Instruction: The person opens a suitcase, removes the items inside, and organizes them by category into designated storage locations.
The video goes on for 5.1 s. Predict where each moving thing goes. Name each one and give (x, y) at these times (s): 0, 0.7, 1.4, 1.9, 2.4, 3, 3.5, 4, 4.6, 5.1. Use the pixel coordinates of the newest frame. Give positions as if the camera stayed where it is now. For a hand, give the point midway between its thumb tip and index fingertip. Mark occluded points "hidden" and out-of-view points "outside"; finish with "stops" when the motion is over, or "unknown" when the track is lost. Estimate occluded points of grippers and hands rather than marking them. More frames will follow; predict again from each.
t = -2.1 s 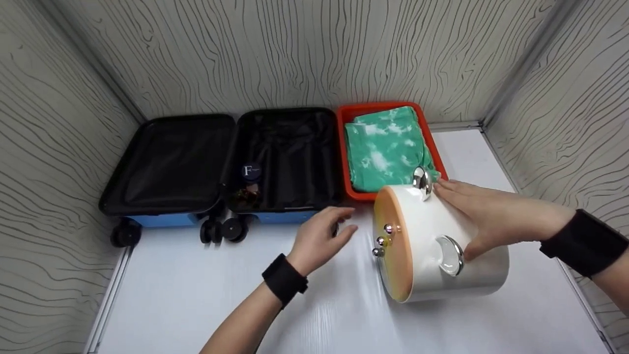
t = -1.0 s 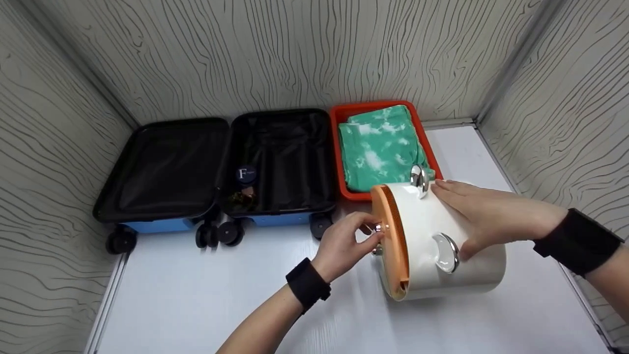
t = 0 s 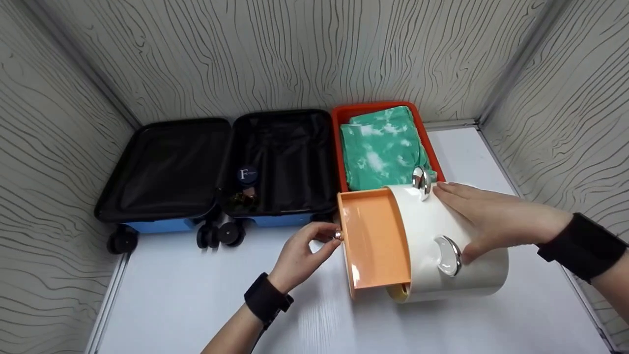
black and gold lipstick: (240, 201) hidden hidden (273, 177) (370, 197) (383, 237) (386, 241) (387, 231) stops
left hand: (345, 242) (262, 201) (257, 206) (280, 189) (371, 207) (387, 249) (391, 252) (342, 233) (350, 246) (371, 243)

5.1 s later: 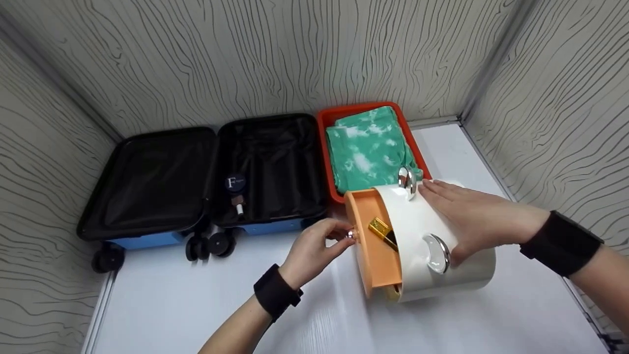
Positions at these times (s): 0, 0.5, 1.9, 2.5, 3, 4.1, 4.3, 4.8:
orange drawer: (371, 243) (383, 242) stops
yellow drawer: hidden (376, 255) (378, 251) (369, 249) (361, 249) stops
left hand: (362, 245) (383, 241) (381, 252) (359, 258) (345, 261) (322, 241) (288, 210) (255, 207)

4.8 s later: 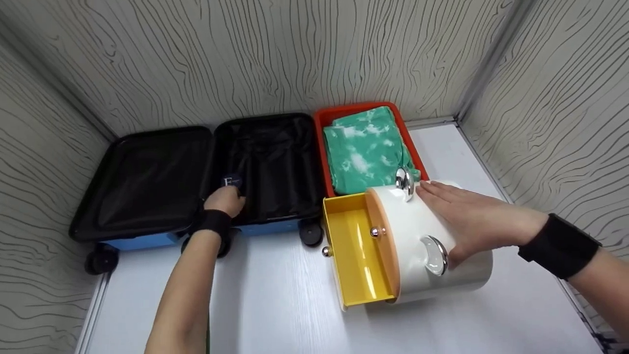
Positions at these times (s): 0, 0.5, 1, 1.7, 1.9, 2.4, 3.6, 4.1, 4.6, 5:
pink nail polish bottle: hidden hidden hidden hidden (294, 173) (358, 232) (366, 261) stops
left hand: (252, 208) (252, 216) (249, 212) (273, 192) (303, 182) (362, 245) (369, 268) (328, 240) (338, 261) (356, 259)

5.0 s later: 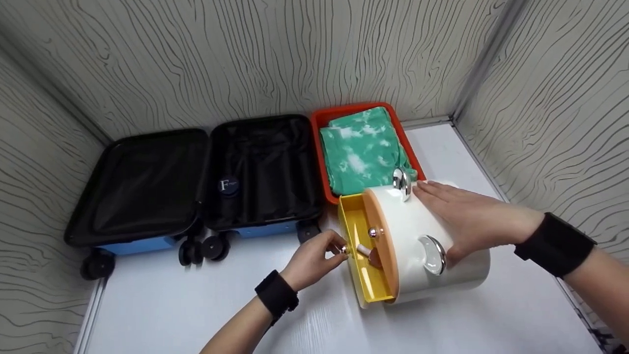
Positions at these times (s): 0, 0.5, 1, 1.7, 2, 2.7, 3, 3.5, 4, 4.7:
pale green drawer: hidden hidden hidden (369, 265) (369, 265) (372, 264) (372, 264) (367, 260) (356, 259) (348, 260)
left hand: (355, 260) (376, 256) (376, 257) (368, 263) (369, 265) (372, 264) (372, 264) (366, 266) (343, 270) (328, 269)

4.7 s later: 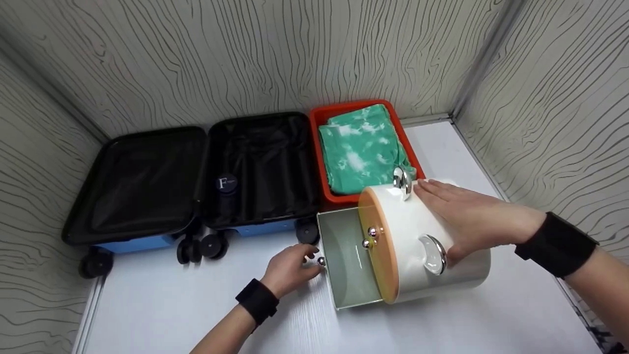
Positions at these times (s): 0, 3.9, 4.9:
round navy compact: (227, 183) hidden (344, 248)
left hand: (327, 268) (240, 206) (347, 257)

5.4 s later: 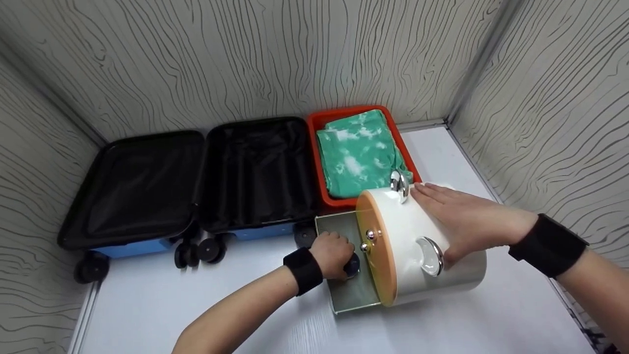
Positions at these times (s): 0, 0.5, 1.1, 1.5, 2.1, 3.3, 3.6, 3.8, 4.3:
pale green drawer: (350, 279) (350, 279) (350, 279) (345, 261) (352, 261) (367, 263) stops
left hand: (352, 273) (353, 273) (326, 253) (325, 274) (339, 272) (367, 268) (368, 270) (369, 270) (345, 247)

